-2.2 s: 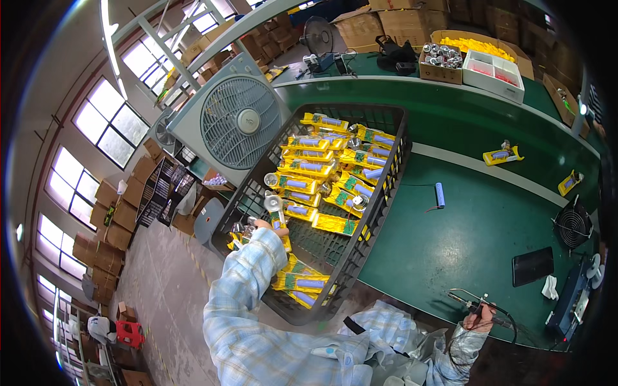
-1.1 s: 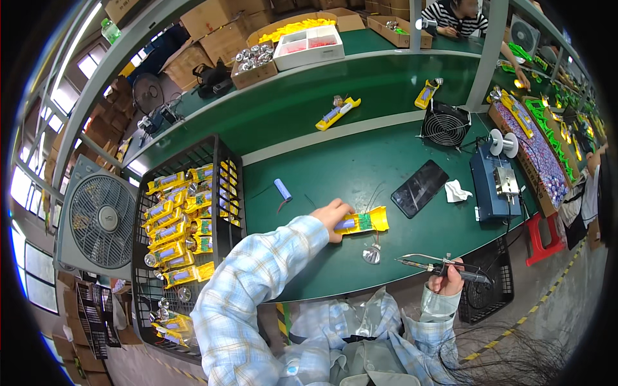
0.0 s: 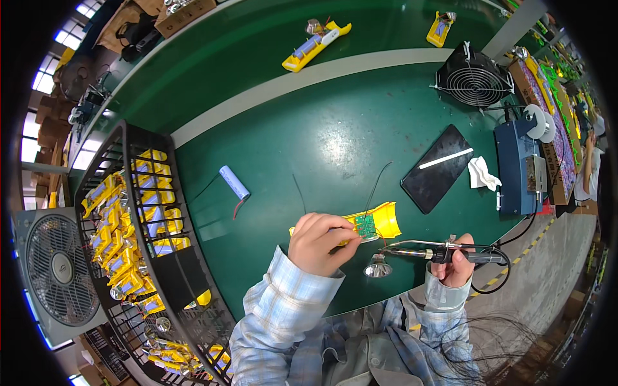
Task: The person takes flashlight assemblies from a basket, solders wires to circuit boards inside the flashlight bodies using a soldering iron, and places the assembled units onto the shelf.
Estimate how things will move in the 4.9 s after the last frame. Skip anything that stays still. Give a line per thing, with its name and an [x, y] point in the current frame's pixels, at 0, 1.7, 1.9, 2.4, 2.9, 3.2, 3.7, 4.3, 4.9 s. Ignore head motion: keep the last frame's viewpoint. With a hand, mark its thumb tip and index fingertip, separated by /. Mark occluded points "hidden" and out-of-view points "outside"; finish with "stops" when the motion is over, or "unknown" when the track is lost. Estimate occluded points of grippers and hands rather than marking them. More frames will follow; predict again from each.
soldering iron: [452, 256] [436, 265] [435, 266] [436, 270] [449, 283] [450, 280] [452, 274] [439, 279] [434, 278]
left hand: [353, 240]/[352, 238] [351, 239]/[352, 235] [352, 237]/[352, 234] [354, 235]/[352, 235] [333, 238]/[323, 241] [291, 214]/[290, 210] [337, 224]/[335, 221] [353, 238]/[354, 237] [350, 239]/[351, 239]
right hand: [459, 250]/[454, 250] [421, 260]/[433, 253] [419, 259]/[431, 254] [423, 265]/[430, 261] [443, 275]/[449, 271] [446, 271]/[451, 270] [447, 267]/[452, 266] [426, 277]/[438, 267] [420, 277]/[433, 266]

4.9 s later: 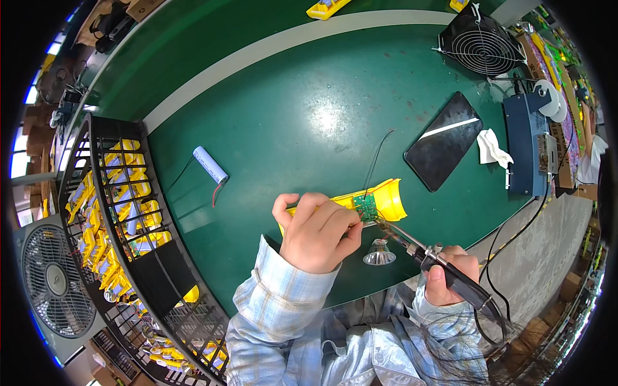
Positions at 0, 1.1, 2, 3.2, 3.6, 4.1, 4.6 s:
soldering iron: [444, 270] [451, 260] [481, 278] [454, 251] [438, 244] [442, 259] [457, 284]
yellow flashlight assembly: [346, 208] [345, 208] [343, 201] [266, 14] stops
yellow flashlight assembly: [145, 303] [145, 303] [145, 303] [145, 303] [145, 303] [149, 293] [117, 354]
left hand: [346, 223]/[348, 225] [347, 223]/[349, 225] [339, 221]/[333, 193] [55, 268]/[45, 244] [152, 313]/[142, 301] [149, 288]/[147, 281] [120, 345]/[109, 353]
right hand: [429, 268]/[443, 256] [429, 251]/[441, 245] [477, 270]/[478, 266] [448, 255]/[456, 235] [440, 242]/[441, 233] [446, 255]/[444, 248] [454, 281]/[457, 274]

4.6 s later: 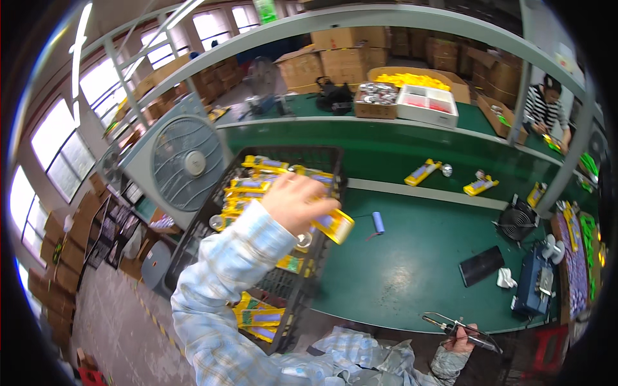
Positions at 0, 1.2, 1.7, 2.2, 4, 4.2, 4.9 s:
soldering iron: [464, 335] [483, 351] [476, 338] [474, 335] [443, 302] stops
yellow flashlight assembly: [323, 217] [415, 276] [418, 266] [401, 277] stops
left hand: [312, 221]/[334, 210] [407, 294]/[406, 272] [409, 285]/[413, 261] [392, 281]/[403, 264] [400, 283]/[399, 280] stops
right hand: [464, 328]/[466, 329] [485, 344]/[483, 346] [477, 332]/[476, 334] [477, 329]/[476, 332] [441, 297]/[445, 303] stops

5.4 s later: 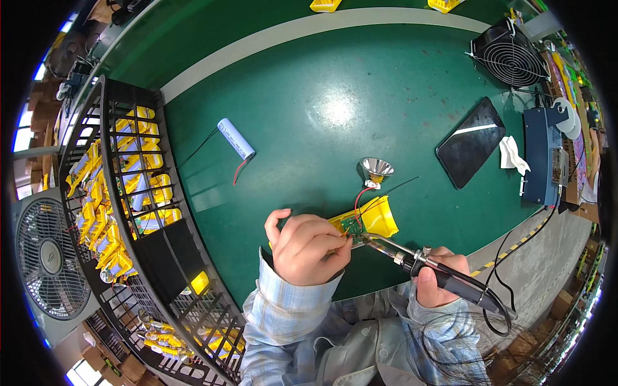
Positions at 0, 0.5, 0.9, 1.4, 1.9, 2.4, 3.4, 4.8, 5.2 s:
soldering iron: [434, 271] [438, 277] [434, 273] [434, 272] [431, 275] [454, 292] [459, 282] [448, 265] [448, 265]
yellow flashlight assembly: [339, 228] [339, 228] [339, 228] [339, 227] [341, 228] [333, 240] [331, 233] [340, 229] [340, 229]
right hand: [417, 271]/[428, 261] [427, 279]/[436, 265] [420, 273]/[430, 260] [417, 268]/[428, 257] [408, 267]/[422, 263] [445, 289]/[451, 280] [453, 278]/[455, 270] [442, 266]/[445, 254] [440, 267]/[445, 254]

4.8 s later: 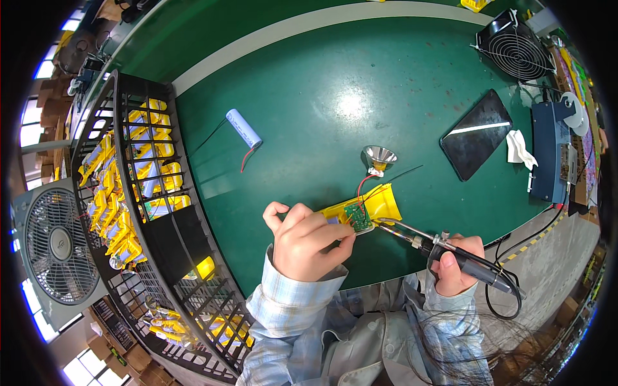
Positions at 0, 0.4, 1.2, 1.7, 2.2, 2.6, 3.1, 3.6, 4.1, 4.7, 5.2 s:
soldering iron: [451, 257] [451, 257] [447, 256] [449, 257] [448, 256] [451, 259] [447, 259] [438, 259] [466, 279] [495, 282] [488, 279]
yellow flashlight assembly: [344, 216] [344, 216] [344, 216] [343, 216] [343, 215] [344, 216] [343, 218] [349, 215] [354, 219] [333, 28] outside
left hand: [342, 237]/[344, 235] [342, 234]/[343, 234] [342, 234]/[345, 233] [342, 233]/[344, 233] [342, 234]/[344, 232] [342, 233]/[345, 231] [342, 235]/[343, 233] [346, 231]/[346, 231] [334, 225]/[329, 226] [314, 67]/[295, 36] [281, 17]/outside
right hand: [444, 257]/[448, 246] [443, 258]/[449, 245] [438, 254]/[444, 245] [440, 248]/[444, 244] [440, 248]/[446, 243] [445, 251]/[448, 246] [436, 253]/[444, 248] [420, 243]/[430, 245] [448, 274]/[451, 267] [487, 277]/[486, 272] [480, 274]/[479, 272]

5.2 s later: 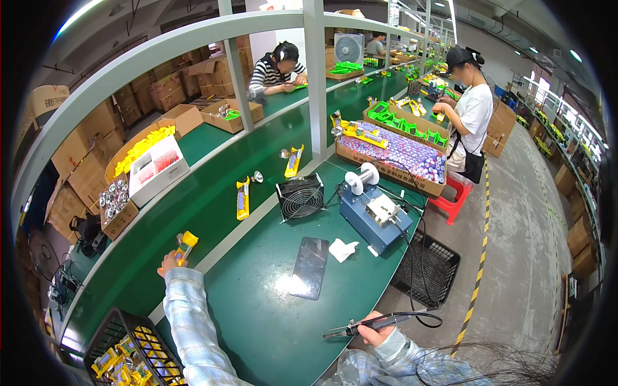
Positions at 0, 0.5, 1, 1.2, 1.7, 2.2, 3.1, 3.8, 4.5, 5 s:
soldering iron: [372, 324] [355, 335] [346, 344] [354, 336] [361, 340] [390, 330] [374, 307] [358, 318] [356, 328] [392, 322]
yellow flashlight assembly: outside outside outside outside outside [279, 334] outside outside outside hidden
yellow flashlight assembly: hidden hidden outside outside outside outside hidden outside outside [274, 351]
left hand: [187, 267]/[174, 252] [62, 324]/[58, 310] outside outside outside [281, 350]/[265, 336] outside outside outside [278, 359]/[287, 354]
right hand: [360, 328]/[362, 327] [345, 339]/[349, 335] [340, 345]/[338, 337] [349, 338]/[346, 331] [353, 340]/[354, 338] [388, 326]/[385, 328] [373, 300]/[367, 300] [359, 312]/[355, 314] [355, 321]/[351, 323] [397, 315]/[389, 317]

